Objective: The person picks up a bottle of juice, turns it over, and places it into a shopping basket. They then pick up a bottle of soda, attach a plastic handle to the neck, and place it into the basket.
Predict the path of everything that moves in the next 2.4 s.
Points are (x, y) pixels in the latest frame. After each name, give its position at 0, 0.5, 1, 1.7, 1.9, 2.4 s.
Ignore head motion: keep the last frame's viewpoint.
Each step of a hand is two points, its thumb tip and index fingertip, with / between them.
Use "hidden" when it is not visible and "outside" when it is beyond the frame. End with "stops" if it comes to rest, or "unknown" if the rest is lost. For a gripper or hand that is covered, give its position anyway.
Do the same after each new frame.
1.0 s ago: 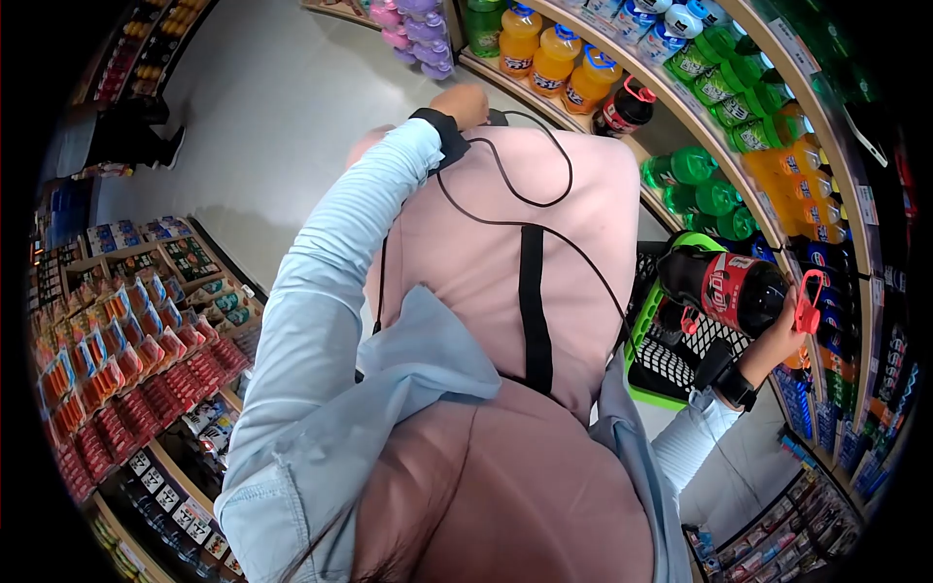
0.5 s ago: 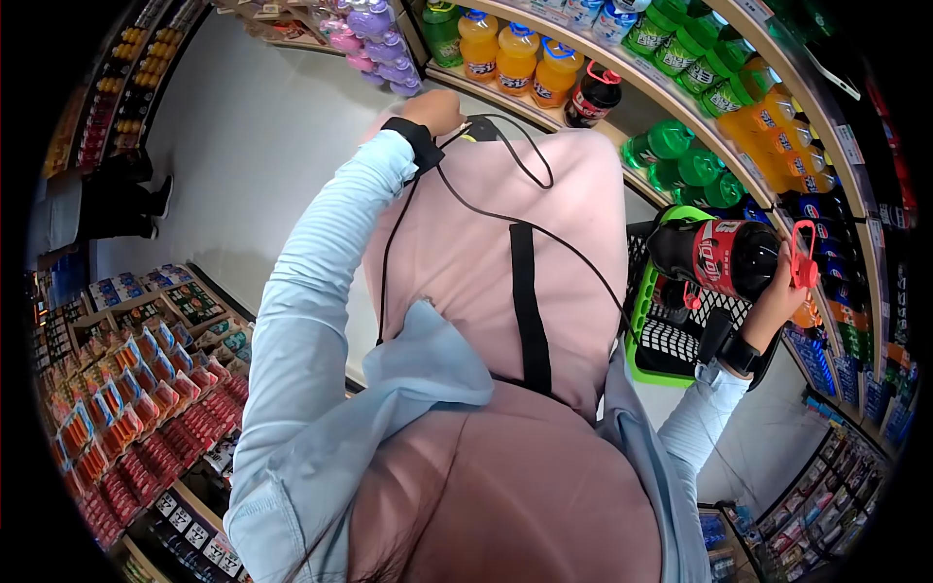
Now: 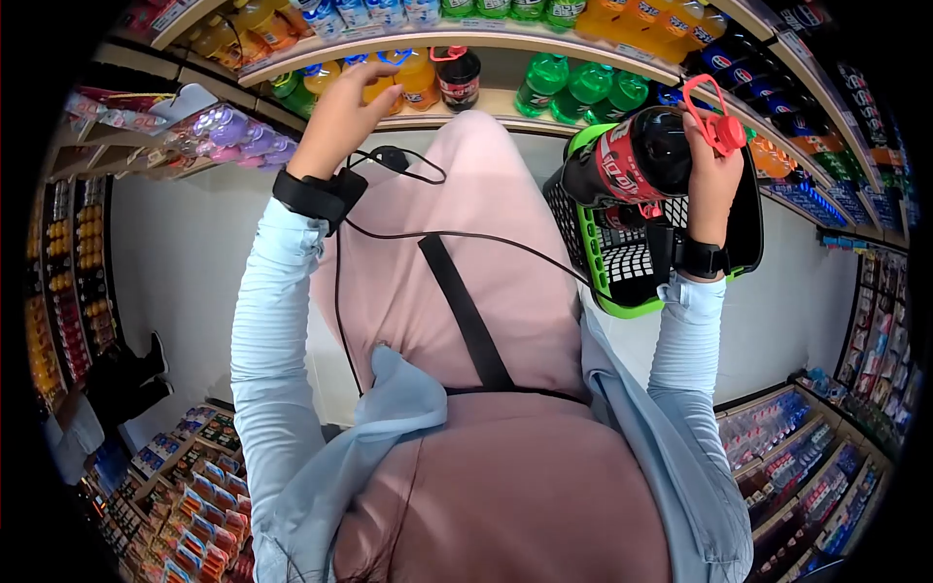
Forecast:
large cola bottle with red cap and carry handle: (641, 157) (665, 156) (674, 148) (669, 154) (662, 153) (667, 176)
left hand: (398, 89)/(394, 69) (676, 173)/(677, 87) (677, 194)/(678, 108) (672, 196)/(674, 109) (665, 197)/(667, 110) (628, 221)/(641, 131)
right hand: (686, 119)/(689, 112) (690, 126)/(695, 116) (685, 125)/(690, 111) (680, 130)/(690, 115) (676, 127)/(686, 114) (691, 161)/(706, 140)

